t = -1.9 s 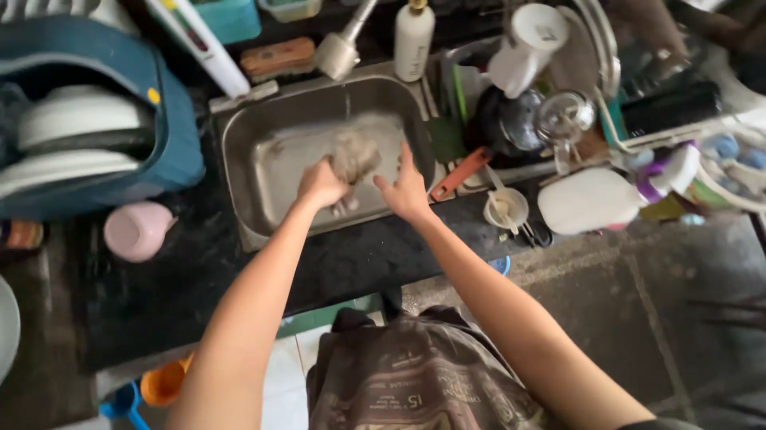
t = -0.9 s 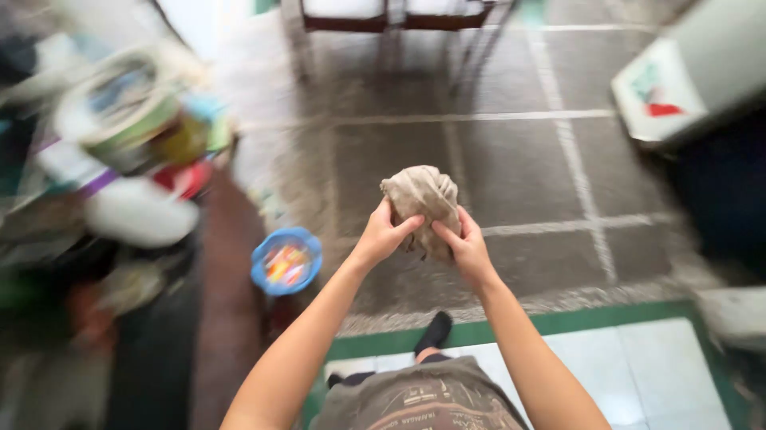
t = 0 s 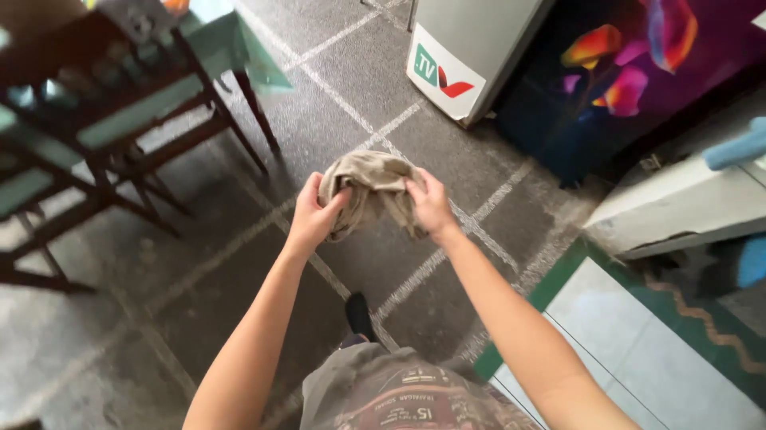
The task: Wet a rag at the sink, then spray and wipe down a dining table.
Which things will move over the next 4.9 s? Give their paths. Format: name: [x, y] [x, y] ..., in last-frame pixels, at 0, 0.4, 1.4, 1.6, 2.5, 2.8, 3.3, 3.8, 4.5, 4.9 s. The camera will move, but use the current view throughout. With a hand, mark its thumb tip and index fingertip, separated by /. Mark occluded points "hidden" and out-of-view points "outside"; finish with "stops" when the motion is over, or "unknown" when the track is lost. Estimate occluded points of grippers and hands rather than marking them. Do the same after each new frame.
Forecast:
beige rag: [372, 186] [392, 122] [466, 39] [417, 90] outside outside outside outside [187, 23] [177, 16]
left hand: [344, 189]/[333, 191] [341, 85]/[345, 68] [423, 40]/[434, 46] [369, 24]/[384, 20] outside outside outside [170, 47]/[158, 63] [195, 78]/[189, 88] [241, 44]/[177, 36]
right hand: [404, 180]/[398, 172] [430, 114]/[419, 113] outside [476, 6]/[427, 48] outside outside outside outside outside [249, 11]/[195, 3]

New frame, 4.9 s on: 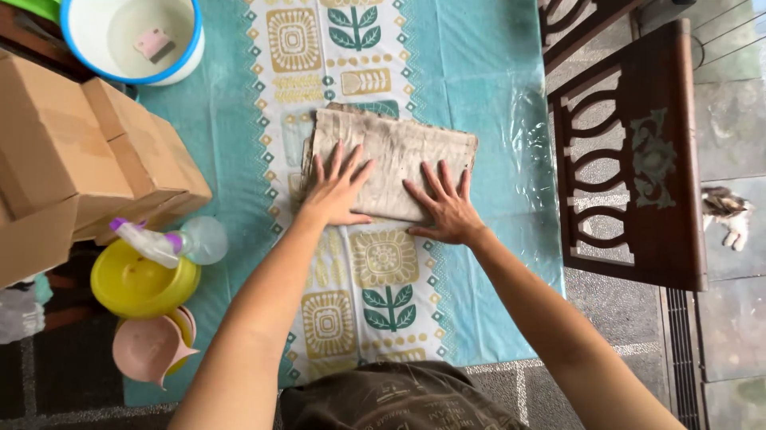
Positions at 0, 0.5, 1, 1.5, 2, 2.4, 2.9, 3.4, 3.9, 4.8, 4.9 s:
beige rag: [390, 162] [386, 149] [384, 188] [384, 190] [410, 112] outside outside outside outside [475, 68] [479, 95]
left hand: [367, 224]/[372, 162] [346, 196]/[353, 172] [333, 162]/[334, 157] [348, 177]/[359, 144] [360, 113]/[363, 96] outside outside outside outside [458, 88]/[473, 67] [460, 115]/[475, 94]
right hand: [410, 231]/[409, 178] [423, 194]/[419, 188] [445, 185]/[447, 180] [422, 197]/[435, 175] [462, 127]/[455, 109] outside outside outside outside [511, 91]/[491, 56] [515, 116]/[495, 83]

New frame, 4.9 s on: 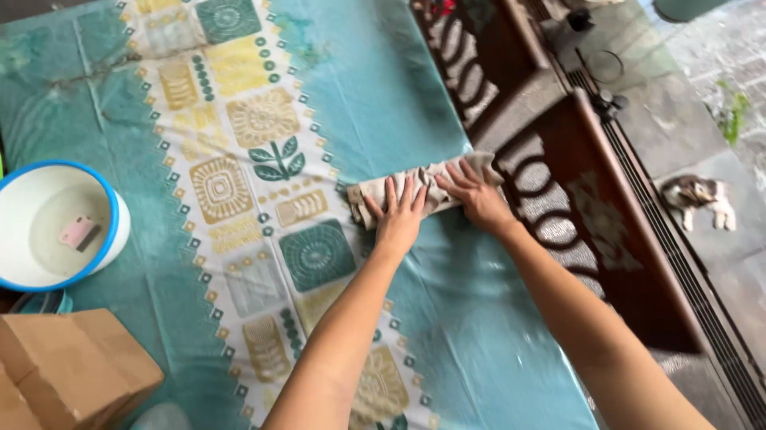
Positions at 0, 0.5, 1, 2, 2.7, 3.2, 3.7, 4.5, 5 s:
beige rag: [426, 188] [485, 301] outside [392, 258] [324, 93] [324, 112] [362, 232] [459, 408] outside
left hand: [415, 211]/[422, 186] [468, 317]/[479, 292] outside [350, 276]/[357, 247] [300, 118]/[304, 87] [305, 135]/[310, 109] [346, 252]/[347, 228] [434, 422]/[436, 397] outside
right hand: [469, 197]/[437, 174] [535, 322]/[504, 295] outside [428, 250]/[407, 240] [358, 111]/[327, 83] [362, 129]/[327, 100] [402, 244]/[369, 222] outside/[472, 414] outside

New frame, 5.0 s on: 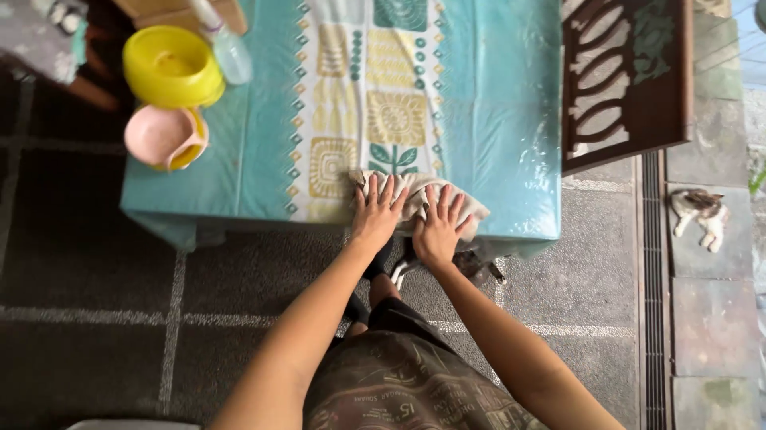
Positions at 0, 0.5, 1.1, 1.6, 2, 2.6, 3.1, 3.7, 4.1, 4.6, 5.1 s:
beige rag: [416, 199] [329, 192] [378, 113] [401, 34] outside outside [367, 13] [361, 117] [359, 191] [349, 228] [366, 159]
left hand: [393, 210]/[405, 186] [315, 205]/[321, 202] [351, 79]/[387, 97] [341, 90]/[337, 70] outside outside [356, 30]/[352, 7] [347, 136]/[342, 111] [345, 207]/[344, 181] [335, 250]/[335, 226] [340, 146]/[341, 146]
right hand: [419, 219]/[429, 186] [341, 184]/[342, 180] [372, 96]/[366, 97] [405, 48]/[395, 15] outside/[392, 1] outside [363, 37]/[354, 6] [356, 138]/[344, 109] [357, 215]/[345, 184] [352, 260]/[339, 228] [354, 155]/[354, 149]

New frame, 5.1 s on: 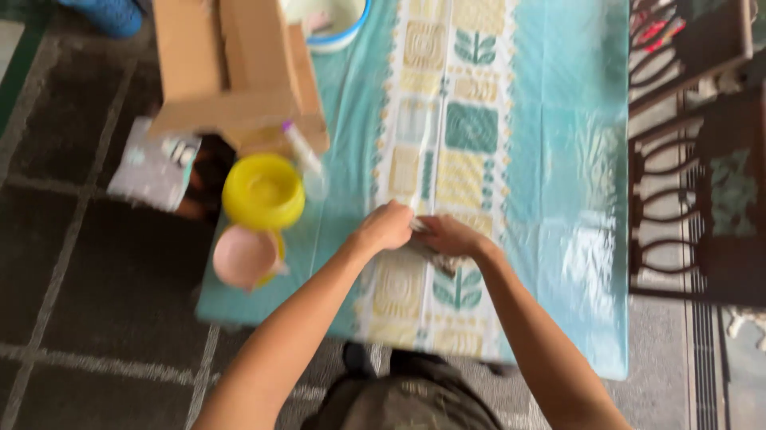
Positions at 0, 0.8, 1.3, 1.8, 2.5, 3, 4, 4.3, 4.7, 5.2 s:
beige rag: [426, 242] [401, 21] [373, 84] [367, 160] [356, 291] [433, 354] [561, 318] [586, 316] [596, 301] [623, 321]
clear spray bottle with purple nozzle: [306, 161] [306, 161] [306, 161] [306, 161] [306, 161] [306, 161] [458, 207] [455, 172] [501, 191] [492, 227]
left hand: [403, 228]/[402, 226] [381, 32]/[385, 14] [359, 103]/[354, 87] [361, 188]/[350, 167] [344, 322]/[336, 298] [405, 329]/[389, 309] [478, 183]/[474, 172] [472, 133]/[455, 139] [525, 172]/[508, 165] [518, 219]/[500, 211]
right hand: [416, 239]/[414, 230] [415, 30]/[404, 12] [382, 100]/[367, 82] [383, 180]/[359, 166] [376, 316]/[349, 296] [448, 353]/[431, 362] [580, 310]/[559, 299] [600, 313]/[584, 302] [616, 297]/[596, 286] [642, 318]/[626, 309]

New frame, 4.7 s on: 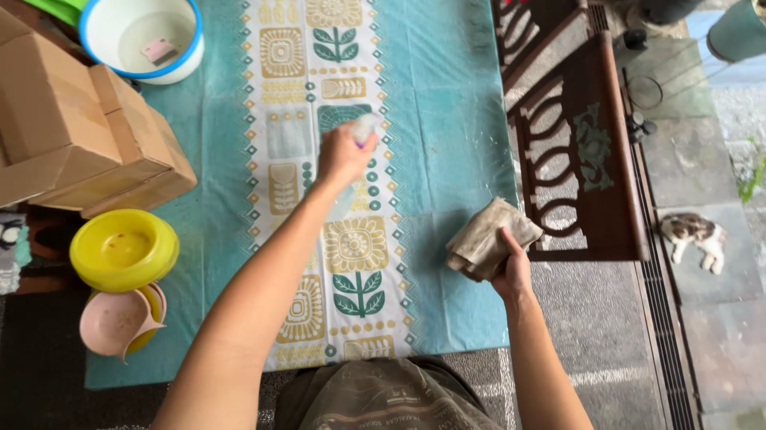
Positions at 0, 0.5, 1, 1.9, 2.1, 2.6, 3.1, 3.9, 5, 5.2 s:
beige rag: [492, 239] [522, 251] [500, 229] [538, 267] [504, 275] [374, 300] [314, 317] [463, 288] [494, 264] [360, 258]
clear spray bottle with purple nozzle: [349, 161] [347, 199] [247, 289] [305, 296] [248, 286] [195, 292] [209, 291] stops
left hand: [375, 134]/[363, 131] [381, 182]/[366, 179] [288, 265]/[280, 260] [353, 295]/[349, 290] [280, 277]/[271, 265] [233, 281]/[175, 271] [279, 333]/[258, 309] [280, 340]/[261, 325] [277, 334]/[271, 310] [289, 308]/[271, 278]
right hand: [505, 230]/[493, 224] [535, 243]/[527, 238] [511, 219]/[505, 212] [525, 278]/[535, 276] [490, 297]/[500, 256] [379, 324]/[347, 287] [308, 353]/[275, 342] [458, 306]/[454, 266] [485, 272]/[495, 234] [351, 275]/[340, 244]

